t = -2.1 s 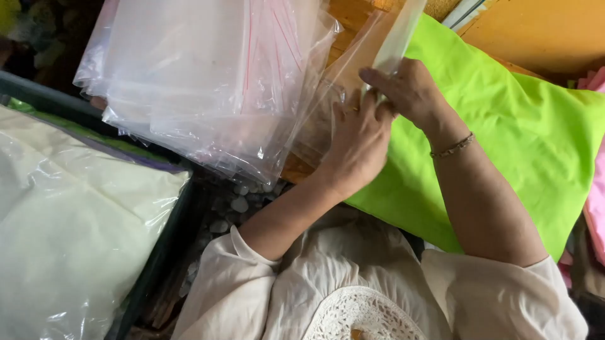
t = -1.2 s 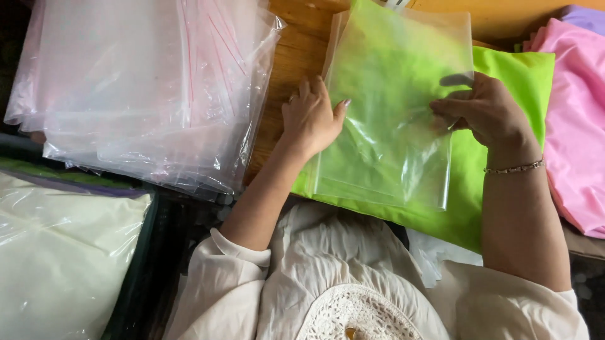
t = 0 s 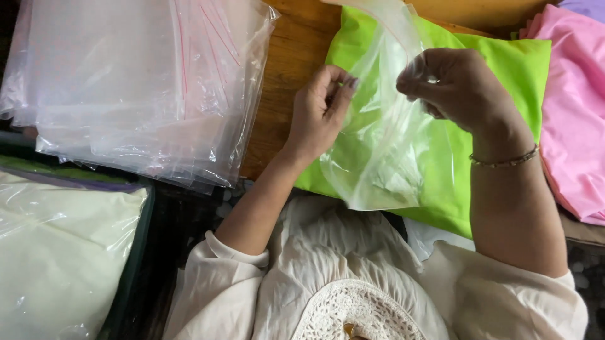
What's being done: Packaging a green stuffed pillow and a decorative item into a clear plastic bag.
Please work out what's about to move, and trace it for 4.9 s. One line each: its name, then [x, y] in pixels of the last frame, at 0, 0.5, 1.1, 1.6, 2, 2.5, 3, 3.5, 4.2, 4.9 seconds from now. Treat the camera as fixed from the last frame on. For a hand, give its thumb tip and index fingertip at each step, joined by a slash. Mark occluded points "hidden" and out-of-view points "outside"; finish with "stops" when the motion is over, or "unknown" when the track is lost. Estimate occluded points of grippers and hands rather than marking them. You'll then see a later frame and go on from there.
clear plastic zip bag: [388, 123] [320, 28] [307, 75] [301, 78] [218, 63] [329, 78] [325, 73] [296, 68] [300, 68] [301, 66]
left hand: [356, 87]/[351, 86] [342, 26]/[342, 6] [385, 96]/[387, 82] [391, 83]/[403, 64] [434, 53]/[445, 40] [369, 105]/[378, 115] [368, 56]/[371, 66] [370, 15]/[374, 16] [359, 90]/[348, 37] [352, 122]/[348, 52]
right hand: [400, 82]/[404, 84] [374, 24]/[402, 21] [424, 66]/[434, 41] [387, 37]/[389, 28] unknown

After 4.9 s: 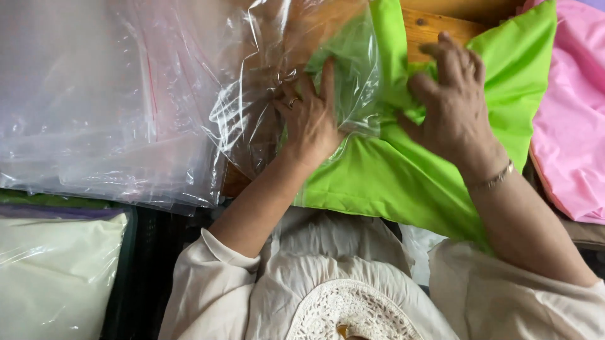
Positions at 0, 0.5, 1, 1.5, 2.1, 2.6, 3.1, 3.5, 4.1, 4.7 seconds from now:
clear plastic zip bag: [279, 76] [286, 74] [280, 70] [270, 77] [290, 83] [286, 84] [311, 80] [317, 86] [307, 88] [300, 83]
lime green stuffed pillow: [416, 123] [432, 129] [504, 107] [438, 132] [443, 135] [424, 129] [432, 133] [415, 133] [406, 126] [384, 127]
left hand: [337, 129]/[327, 59] [356, 97]/[300, 44] [331, 53]/[298, 26] [318, 67]/[342, 58] [370, 80]/[367, 85] [371, 103]/[379, 103] [404, 121]/[405, 113] [399, 99]/[395, 43] [399, 114]/[393, 64] [381, 105]/[375, 60]
right hand: [397, 121]/[415, 88] [411, 160]/[419, 129] [554, 122]/[596, 97] [450, 153]/[441, 113] [419, 125]/[373, 102] [412, 122]/[409, 108] [419, 99]/[424, 122] [404, 159]/[461, 61] [441, 91]/[452, 68] [421, 160]/[445, 113]

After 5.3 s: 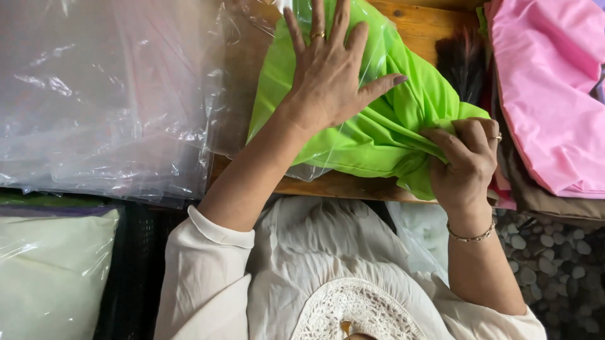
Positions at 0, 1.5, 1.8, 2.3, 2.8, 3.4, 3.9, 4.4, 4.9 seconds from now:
clear plastic zip bag: [293, 76] [329, 73] [339, 74] [322, 73] [335, 87] [340, 78] [348, 96] [326, 88] [353, 109]
lime green stuffed pillow: [359, 104] [380, 98] [387, 100] [376, 95] [376, 109] [363, 80] [361, 102] [318, 78] [349, 104]
left hand: [400, 76]/[365, 25] [405, 120]/[384, 78] [384, 176]/[363, 135] [427, 183]/[420, 166] [415, 94]/[419, 35] [435, 90]/[434, 27] [452, 115]/[459, 57] [468, 138]/[472, 79] [441, 127]/[446, 64]
right hand: [449, 148]/[422, 131] [472, 131]/[479, 119] [482, 137]/[489, 120] [468, 150]/[473, 122] [427, 168]/[507, 106] [429, 103]/[463, 85] [413, 166]/[456, 121] [406, 148]/[434, 114] [434, 152]/[445, 117]

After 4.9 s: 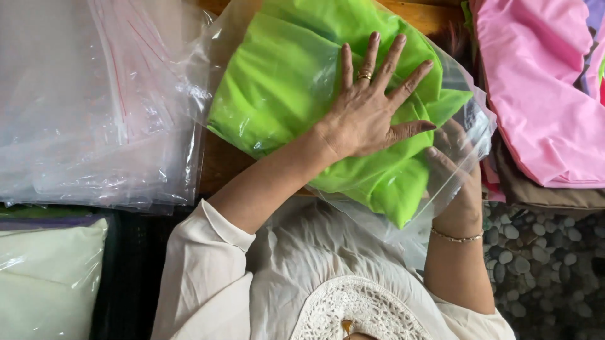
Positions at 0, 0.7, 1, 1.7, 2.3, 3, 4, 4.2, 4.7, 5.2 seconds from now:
clear plastic zip bag: [340, 109] [346, 115] [336, 117] [331, 103] [332, 112] [337, 121] [334, 107] [335, 100] [325, 100] [317, 97]
lime green stuffed pillow: [336, 104] [337, 111] [323, 113] [313, 100] [318, 104] [325, 116] [320, 104] [323, 98] [311, 98] [307, 88]
left hand: [428, 124]/[431, 60] [400, 114]/[385, 47] [392, 118]/[377, 52] [370, 97]/[342, 40] [368, 104]/[345, 57] [353, 58]/[333, 15] [340, 53]/[317, 13] [340, 47]/[317, 6] [342, 45]/[317, 12] [373, 114]/[356, 59]
right hand: [423, 149]/[432, 114] [434, 137]/[439, 125] [392, 186]/[418, 118] [393, 168]/[394, 129] [400, 138]/[410, 130] [403, 195]/[390, 190] [386, 150]/[382, 134] [385, 154]/[383, 124] [381, 161]/[402, 133] [369, 154]/[363, 129]

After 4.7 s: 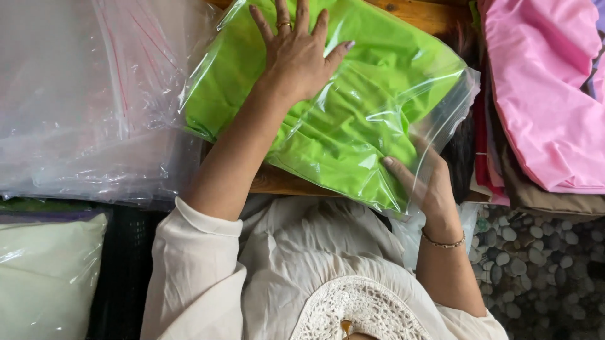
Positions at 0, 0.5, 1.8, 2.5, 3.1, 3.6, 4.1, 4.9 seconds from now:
clear plastic zip bag: [331, 99] [323, 96] [323, 97] [323, 96] [324, 97] [324, 101] [318, 94] [311, 97]
lime green stuffed pillow: [317, 96] [313, 87] [309, 94] [313, 92] [310, 93] [311, 97] [308, 91] [304, 95]
left hand: [351, 43]/[325, 9] [381, 115]/[364, 58] [397, 67]/[387, 20] [386, 80]/[375, 32] [410, 83]/[392, 21] [404, 150]/[379, 81] [393, 149]/[365, 90] unknown
right hand: [386, 162]/[407, 134] [374, 155]/[370, 129] [398, 163]/[395, 150] [436, 201]/[429, 199] [415, 197]/[412, 194] [381, 88]/[394, 50] [369, 91]/[372, 62] [360, 40]/[391, 13]

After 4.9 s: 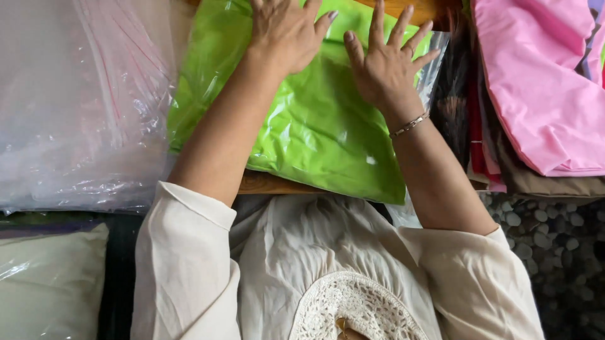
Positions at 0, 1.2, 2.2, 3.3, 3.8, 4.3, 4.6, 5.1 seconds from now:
clear plastic zip bag: [302, 94] [314, 89] [314, 97] [318, 97] [314, 101] [291, 85] [287, 86] [294, 86]
lime green stuffed pillow: [295, 93] [304, 87] [303, 97] [309, 97] [304, 98] [282, 82] [278, 83] [284, 83]
right hand: [347, 34]/[377, 5] [339, 43]/[369, 13] [354, 154]/[371, 92] [344, 141]/[367, 95] [369, 163]/[377, 130] [395, 131]/[404, 102] [409, 100]/[410, 112] [431, 78]/[431, 79]

